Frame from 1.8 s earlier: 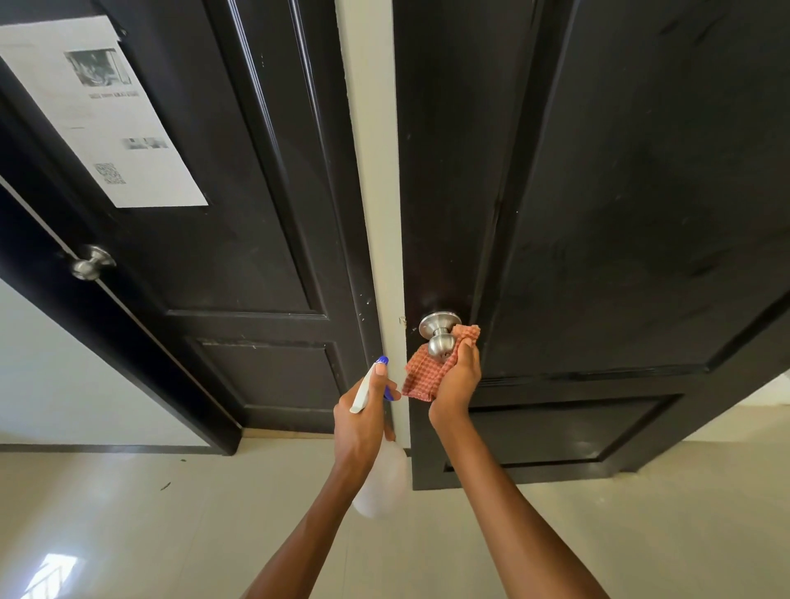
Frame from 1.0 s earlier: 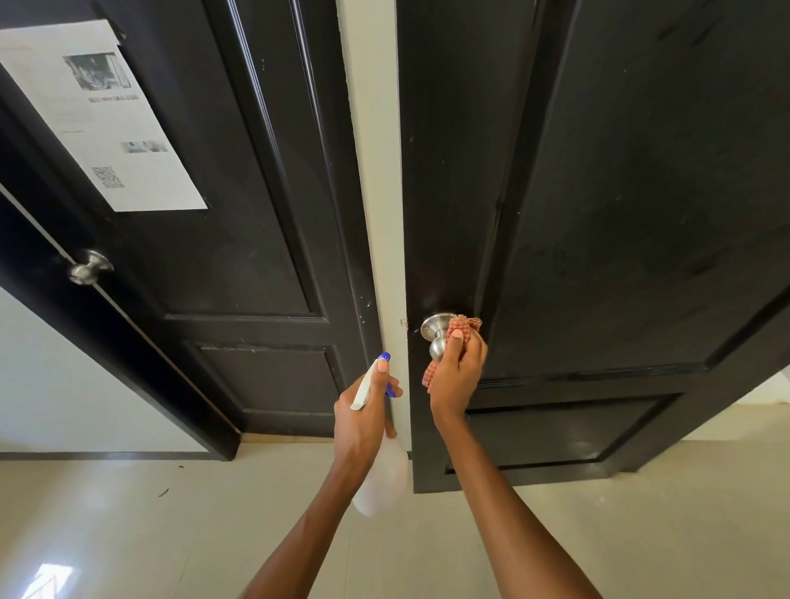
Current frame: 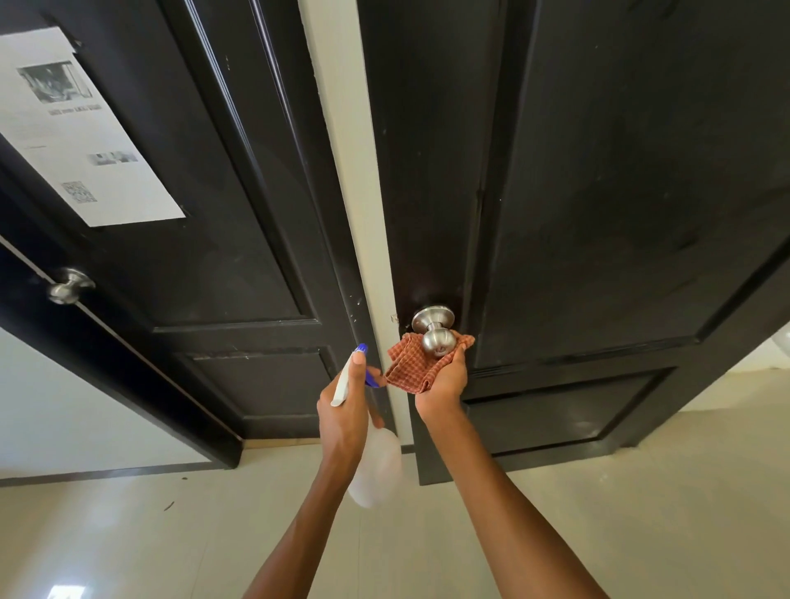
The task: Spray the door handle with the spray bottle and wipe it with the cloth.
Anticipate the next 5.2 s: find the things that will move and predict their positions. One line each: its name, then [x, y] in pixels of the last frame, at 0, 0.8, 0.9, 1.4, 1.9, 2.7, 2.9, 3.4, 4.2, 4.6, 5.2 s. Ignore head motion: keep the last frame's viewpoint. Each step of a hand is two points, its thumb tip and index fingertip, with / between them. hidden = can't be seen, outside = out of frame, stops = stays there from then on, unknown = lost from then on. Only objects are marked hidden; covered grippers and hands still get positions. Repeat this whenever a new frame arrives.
white spray bottle with blue trigger: [372, 441] [369, 438] [371, 436] [383, 424] [393, 422] [381, 419] [377, 418] [364, 430] [370, 439] [354, 442] [360, 429]
red checkered cloth: [420, 362] [445, 351] [440, 333] [435, 348] [444, 347] [445, 333] [435, 329] [443, 331] [430, 365] [395, 362] [397, 342]
left hand: [354, 357]/[377, 380] [350, 354]/[373, 377] [353, 353]/[377, 377] [367, 342]/[390, 363] [379, 340]/[398, 363] [360, 337]/[379, 356] [357, 336]/[378, 354] [347, 347]/[372, 369] [358, 354]/[383, 379] [335, 360]/[361, 381] [341, 346]/[365, 366]
right hand: [459, 342]/[429, 335] [447, 345]/[454, 326] [433, 356]/[447, 322] [438, 355]/[440, 326] [450, 357]/[445, 326] [410, 366]/[406, 342] [416, 353]/[414, 333] [413, 348]/[411, 331] [448, 352]/[436, 339] [410, 364]/[398, 352] [387, 367]/[403, 345]

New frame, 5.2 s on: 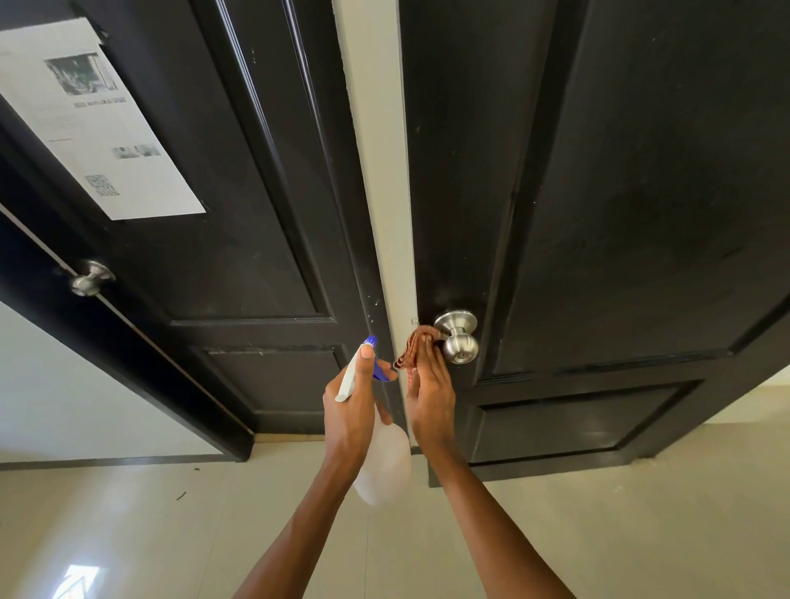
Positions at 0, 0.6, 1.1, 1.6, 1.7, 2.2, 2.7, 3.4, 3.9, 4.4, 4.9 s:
white spray bottle with blue trigger: [380, 437] [380, 432] [399, 428] [391, 428] [390, 431] [385, 440] [388, 452] [416, 493] outside outside outside
red checkered cloth: [416, 346] [416, 363] [486, 337] [471, 322] [479, 335] [450, 331] [449, 333] [445, 346] [553, 523] outside outside
dark panelled door with silver knob: [590, 232] [590, 232] [590, 232] [590, 232] [590, 232] [590, 232] [590, 232] [627, 240] outside outside outside
left hand: [363, 350]/[386, 371] [361, 345]/[386, 369] [386, 344]/[412, 365] [373, 343]/[397, 369] [373, 346]/[395, 372] [368, 356]/[391, 379] [367, 366]/[393, 390] [389, 395]/[418, 420] [465, 572]/[490, 574] outside outside
right hand: [406, 371]/[422, 349] [412, 377]/[426, 351] [488, 345]/[486, 325] [478, 332]/[472, 316] [488, 327]/[482, 318] [461, 354]/[458, 330] [444, 361]/[448, 329] [441, 381]/[452, 349] [532, 550]/[557, 507] outside outside

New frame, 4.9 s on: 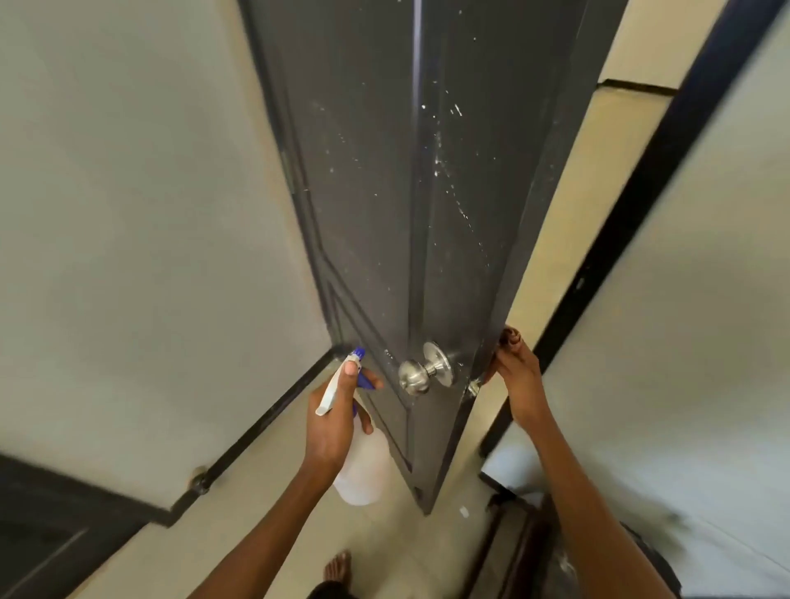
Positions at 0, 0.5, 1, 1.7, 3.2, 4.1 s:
white spray bottle with blue trigger: [359, 442] [397, 391] [390, 350] [394, 339] [369, 329] [367, 324]
red checkered cloth: [509, 342] [545, 440] [506, 331] [486, 392] [485, 315] [494, 317]
dark panelled door with silver knob: [413, 228] [428, 192] [409, 163] [405, 157] stops
left hand: [347, 366]/[375, 384] [411, 329]/[422, 352] [431, 301]/[437, 330] [453, 301]/[447, 327] [412, 284]/[413, 311] [412, 280]/[411, 306]
right hand: [490, 344]/[485, 331] [554, 440]/[561, 429] [482, 336]/[501, 338] [496, 393]/[508, 388] [473, 318]/[495, 313] [475, 314]/[496, 304]

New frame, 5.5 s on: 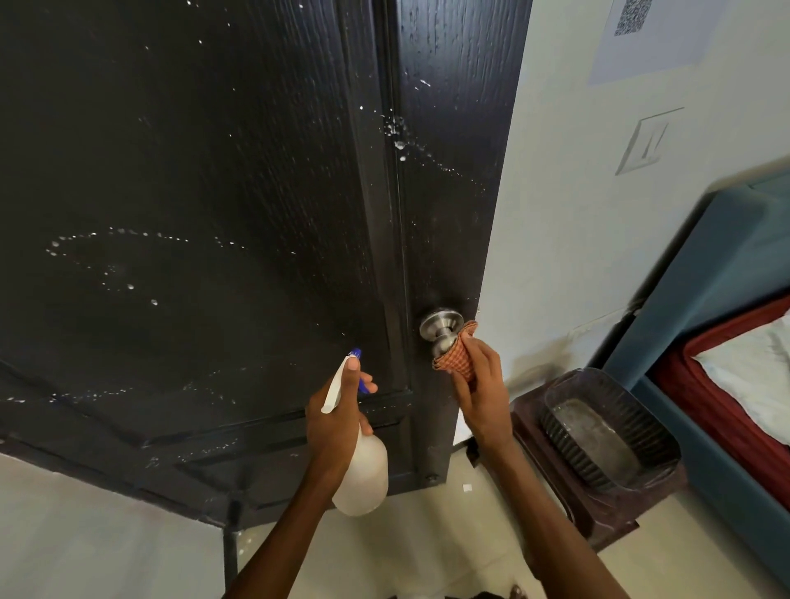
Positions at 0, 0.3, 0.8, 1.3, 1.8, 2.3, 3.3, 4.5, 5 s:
white spray bottle with blue trigger: [359, 445] [369, 442] [380, 450] [388, 453] [396, 452] [388, 461] [387, 441] [389, 443] [385, 437]
red checkered cloth: [456, 353] [451, 372] [451, 368] [463, 376] [452, 380] [453, 394] [452, 384] [454, 381] [479, 295]
left hand: [348, 361]/[368, 383] [357, 358]/[377, 378] [370, 364]/[389, 384] [377, 365]/[396, 385] [385, 365]/[404, 384] [373, 373]/[390, 395] [379, 355]/[397, 378] [380, 358]/[399, 379] [372, 351]/[393, 371]
right hand: [448, 370]/[465, 338] [450, 353]/[459, 332] [446, 352]/[465, 332] [467, 354]/[469, 335] [459, 360]/[465, 341] [474, 364]/[477, 352] [451, 359]/[468, 346] [459, 356]/[474, 347] [456, 311]/[476, 281]

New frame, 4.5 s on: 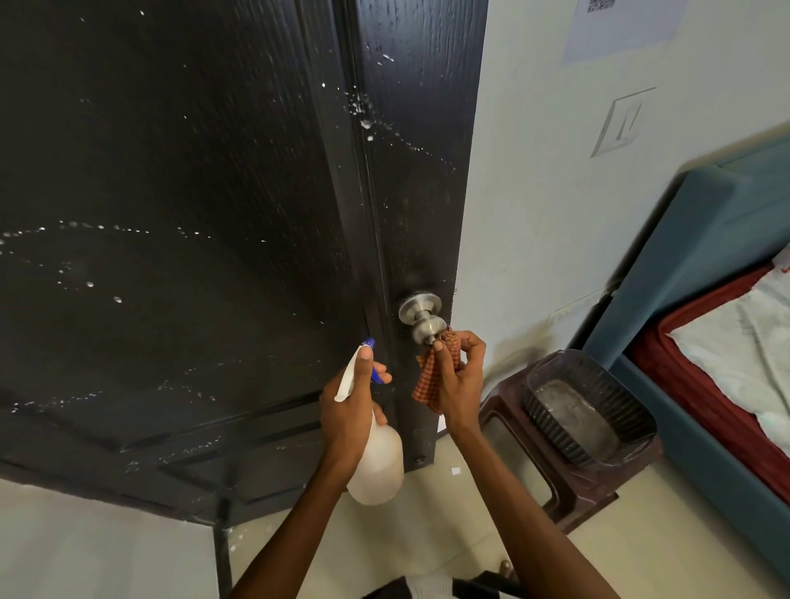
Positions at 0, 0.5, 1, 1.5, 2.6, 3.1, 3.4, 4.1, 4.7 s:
white spray bottle with blue trigger: [373, 436] [369, 430] [367, 428] [346, 425] [325, 433] [365, 440] [384, 444] [402, 421] [401, 427]
red checkered cloth: [437, 369] [459, 283] [445, 290] [404, 298] [409, 349] [438, 343] [441, 336] [421, 332] [457, 324]
dark panelled door with silver knob: [217, 252] [217, 252] [217, 252] [217, 252] [213, 248] [205, 254] [182, 229] stops
left hand: [361, 351]/[381, 371] [352, 345]/[375, 364] [352, 342]/[375, 362] [313, 349]/[337, 365] [302, 364]/[323, 376] [356, 364]/[367, 385] [368, 380]/[383, 389] [389, 381]/[397, 371] [386, 383]/[394, 373]
right hand: [441, 345]/[456, 334] [436, 300]/[455, 269] [437, 298]/[446, 281] [366, 318]/[379, 277] [403, 335]/[413, 320] [421, 344]/[437, 317] [417, 351]/[423, 322] [399, 356]/[389, 342] [434, 332]/[442, 306]

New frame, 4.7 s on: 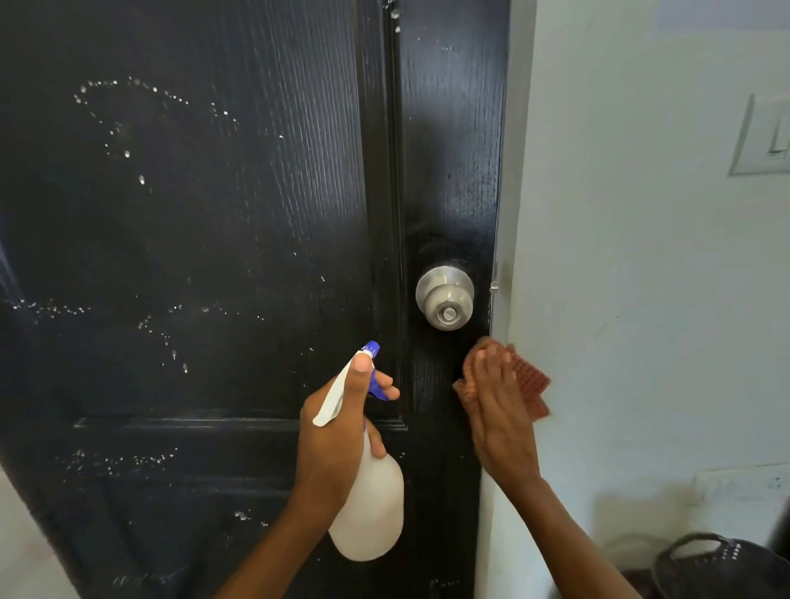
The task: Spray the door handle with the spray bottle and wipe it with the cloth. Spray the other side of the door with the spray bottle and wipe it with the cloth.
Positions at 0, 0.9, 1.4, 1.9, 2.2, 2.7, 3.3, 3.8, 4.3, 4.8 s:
white spray bottle with blue trigger: [365, 469] [299, 310] [284, 292] [268, 295] [251, 334] [216, 374] [229, 260] outside outside outside
red checkered cloth: [512, 379] [460, 316] [451, 284] [460, 268] [466, 298] [431, 340] [485, 280] outside outside outside
left hand: [357, 364]/[386, 384] [311, 192]/[351, 258] [317, 180]/[349, 246] [297, 168]/[333, 240] [285, 189]/[322, 265] [251, 208]/[295, 280] [247, 114]/[296, 193] outside unknown
right hand: [475, 385]/[491, 345] [479, 282]/[489, 266] [420, 307]/[435, 280] [435, 288]/[462, 265] [412, 337]/[414, 292] [481, 309]/[470, 315] [512, 257]/[520, 255] outside unknown

